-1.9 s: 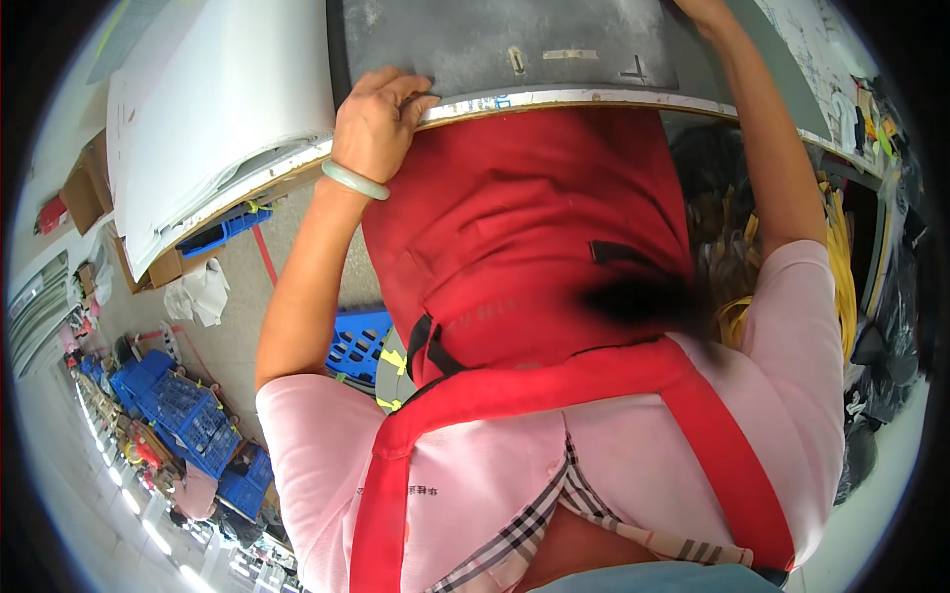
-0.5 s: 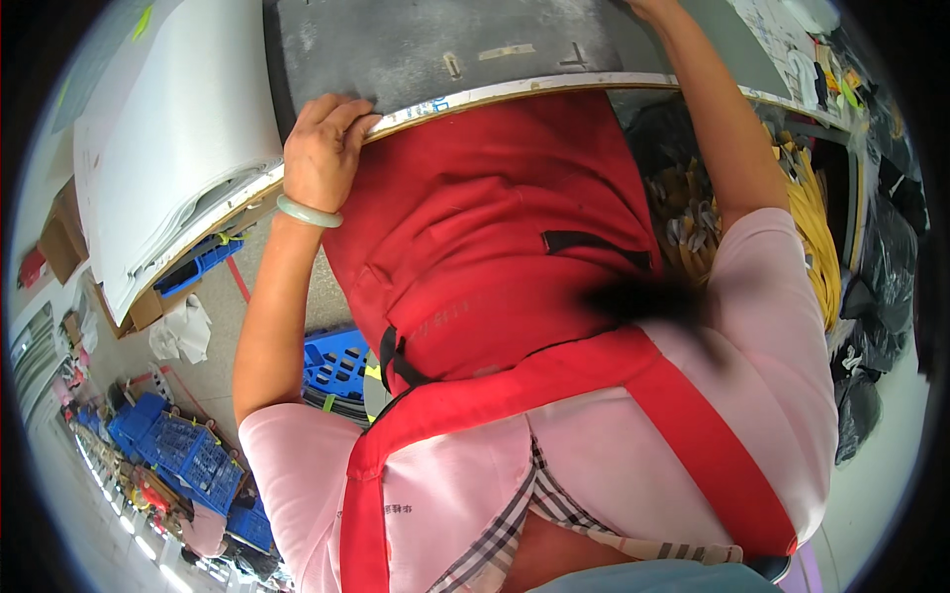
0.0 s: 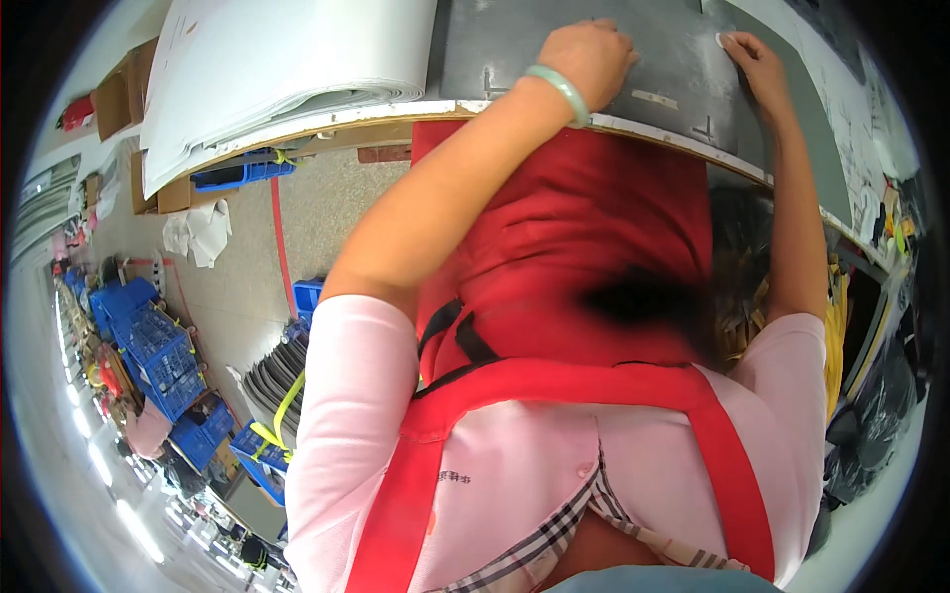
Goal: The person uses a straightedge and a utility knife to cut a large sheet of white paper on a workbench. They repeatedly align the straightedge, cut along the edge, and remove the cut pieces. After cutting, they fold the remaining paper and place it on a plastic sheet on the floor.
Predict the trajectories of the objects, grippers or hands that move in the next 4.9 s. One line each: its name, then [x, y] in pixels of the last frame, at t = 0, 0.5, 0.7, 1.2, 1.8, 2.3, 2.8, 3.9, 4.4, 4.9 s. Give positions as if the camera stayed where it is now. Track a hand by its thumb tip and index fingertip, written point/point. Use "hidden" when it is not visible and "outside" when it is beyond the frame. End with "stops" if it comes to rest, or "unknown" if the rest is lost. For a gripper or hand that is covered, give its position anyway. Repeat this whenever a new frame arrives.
small white chalk piece: [721, 40] [702, 121] [692, 123] [707, 116] [696, 1] [695, 3] outside outside [485, 70] [498, 73]
left hand: [633, 57]/[618, 52] [626, 50]/[628, 25] [626, 51]/[628, 26] [626, 48]/[628, 24] [623, 52]/[632, 29] [622, 53]/[632, 30] [624, 57]/[632, 29] [632, 57]/[639, 25] [631, 59]/[627, 25] [653, 51]/[641, 15]
right hand: [721, 37]/[721, 39] [708, 123]/[707, 118] [699, 124]/[699, 119] [707, 120]/[711, 115] [699, 0]/[704, 6] outside/[698, 2] outside outside [483, 73]/[497, 73] [499, 79]/[499, 67]

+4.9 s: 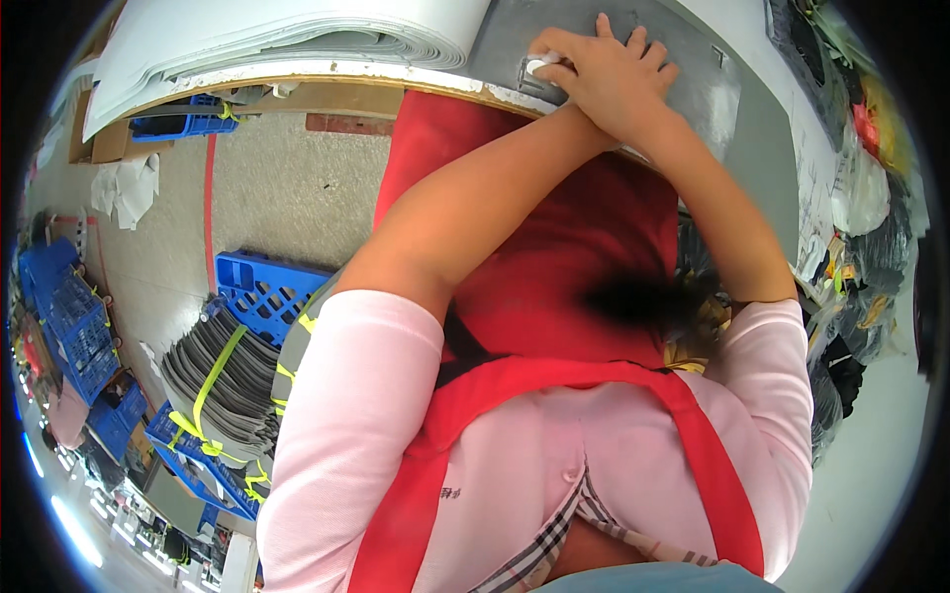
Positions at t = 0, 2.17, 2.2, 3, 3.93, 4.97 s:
dark gray slotted template: [631, 59] [682, 48] [686, 50] [870, 191] [796, 34] [795, 31]
small white chalk piece: [534, 67] [764, 110] [769, 112] [862, 216] [814, 103] hidden
gray fabric panel with white backing: [769, 156] [582, 80] [580, 75] hidden [242, 5] outside
left hand: [673, 89]/[672, 54] [667, 139]/[685, 130] [679, 142]/[696, 133] unknown
right hand: [536, 73]/[534, 61] [773, 123]/[760, 107] [779, 124]/[766, 108] [861, 216]/[857, 203] [819, 123]/[827, 128] [821, 260]/[823, 260]

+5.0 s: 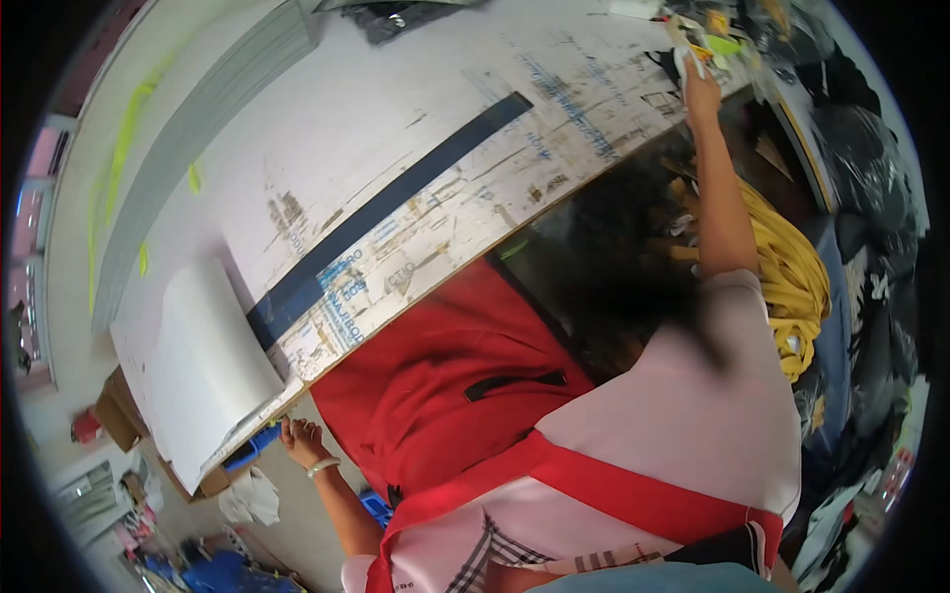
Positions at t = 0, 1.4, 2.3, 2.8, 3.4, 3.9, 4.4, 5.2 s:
white wiping cloth: [687, 65] [530, 285] [529, 275] [533, 333] [613, 219] [684, 106] [672, 93] hidden
left hand: [293, 409]/[286, 402] [515, 246]/[547, 241] [516, 257]/[537, 246] [528, 263]/[554, 251] [544, 275]/[546, 257] [533, 291]/[541, 283] [505, 293]/[513, 282] [405, 359]/[409, 352]
right hand: [696, 67]/[701, 62] [521, 306]/[510, 264] [532, 310]/[518, 306] [528, 303]/[509, 276] [608, 183]/[598, 157] [667, 73]/[664, 54] [688, 75]/[668, 61] [327, 321]/[337, 328]

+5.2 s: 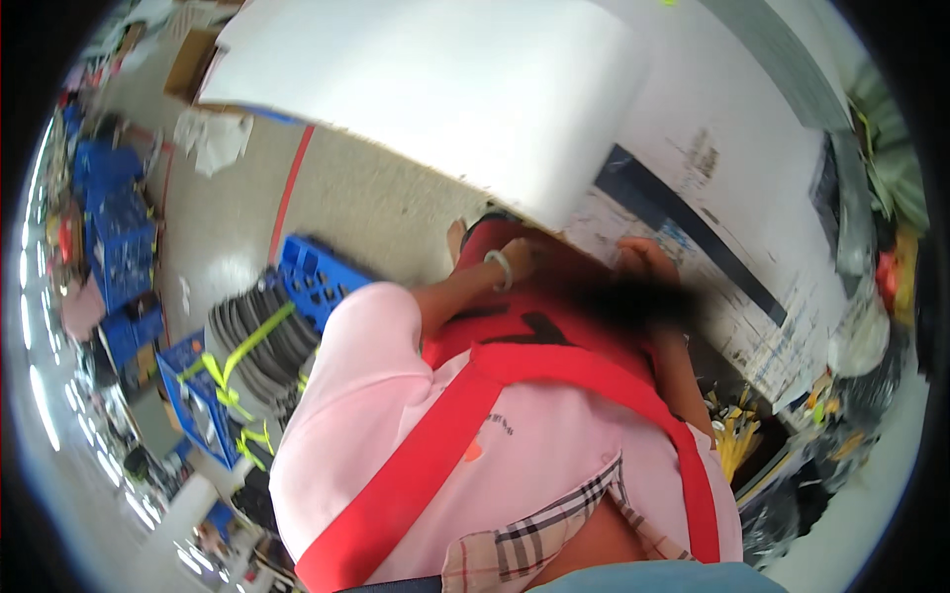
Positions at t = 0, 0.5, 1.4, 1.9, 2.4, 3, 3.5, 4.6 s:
clipped stack of gray and white sheets: [445, 89] [445, 89] [445, 89] [421, 49] [419, 46] [416, 26] [395, 7] outside
left hand: [543, 259]/[546, 256] [403, 276]/[409, 278] [351, 201]/[360, 197] [397, 25]/[410, 14] [435, 18]/outside [393, 8]/outside [338, 7]/outside outside
right hand: [635, 244]/[623, 248] [534, 216]/[540, 224] [585, 122]/[602, 90] [559, 135]/[567, 95] [542, 45]/[558, 13] [555, 43]/outside [513, 22]/outside outside

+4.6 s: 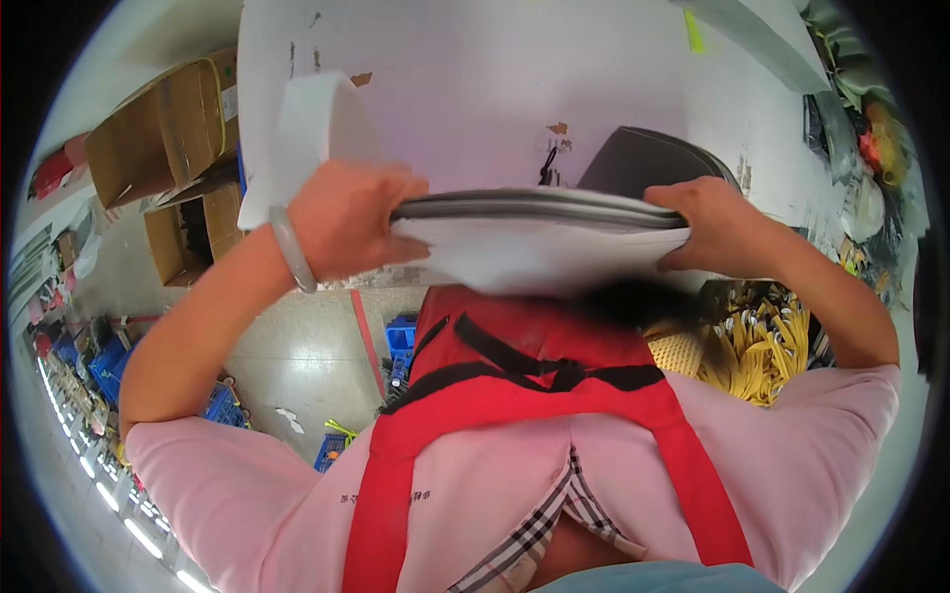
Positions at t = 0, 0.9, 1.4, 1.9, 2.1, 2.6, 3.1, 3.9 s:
clipped stack of gray and white sheets: [520, 230] [491, 247] [485, 238] [528, 243] [551, 253] [569, 213] [571, 220] [556, 225]
left hand: [413, 245]/[412, 205] [419, 310]/[421, 292] [550, 228]/[550, 202] [605, 206]/[599, 175] [641, 252]/[636, 214] [667, 315]/[692, 271] [613, 280]/[622, 243] [412, 205]/[367, 207]
right hand: [675, 261]/[647, 198] [575, 310]/[565, 306] [565, 302]/[562, 294] [618, 303]/[627, 287] [653, 265]/[670, 240] [674, 283]/[677, 269] [692, 293]/[693, 284] [678, 298]/[680, 294]

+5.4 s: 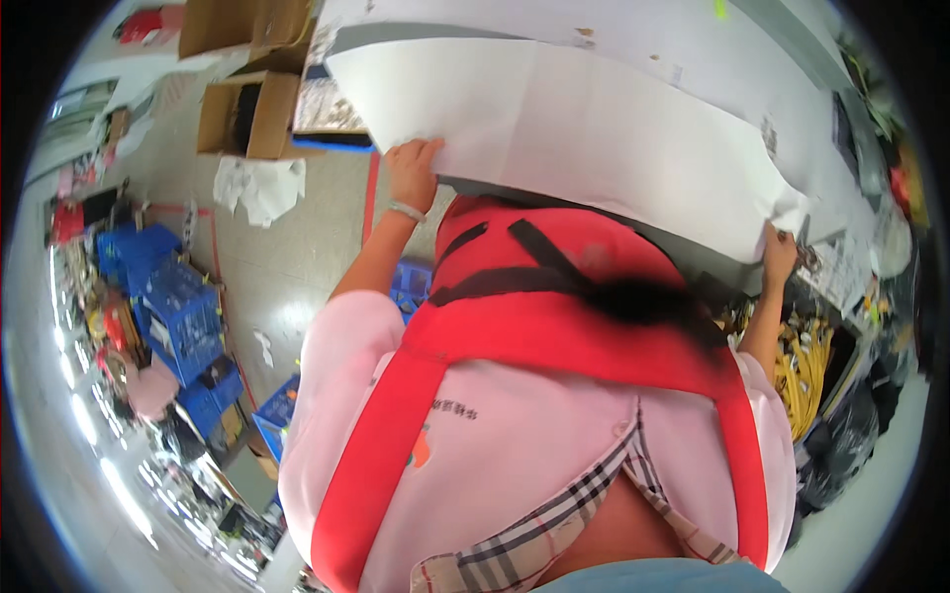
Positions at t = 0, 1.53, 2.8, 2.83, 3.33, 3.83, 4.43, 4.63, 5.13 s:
clipped stack of gray and white sheets: [564, 133] [597, 142] [604, 146] [604, 143] [604, 150] [618, 149] [569, 135] [577, 132] [365, 174]
left hand: [422, 168]/[436, 146] [463, 179]/[459, 140] [393, 127]/[409, 132] [389, 125]/[407, 130] [396, 128]/[409, 137] [394, 126]/[411, 135] [431, 138]/[437, 137] [446, 147]/[455, 140] [320, 233]/[326, 200]
right hand: [765, 218]/[769, 227] [809, 208]/[809, 220] [777, 236]/[780, 253] [778, 240]/[772, 256] [775, 250]/[764, 252] [787, 250]/[765, 246] [770, 257]/[768, 239] [785, 253]/[792, 232] [498, 105]/[530, 90]

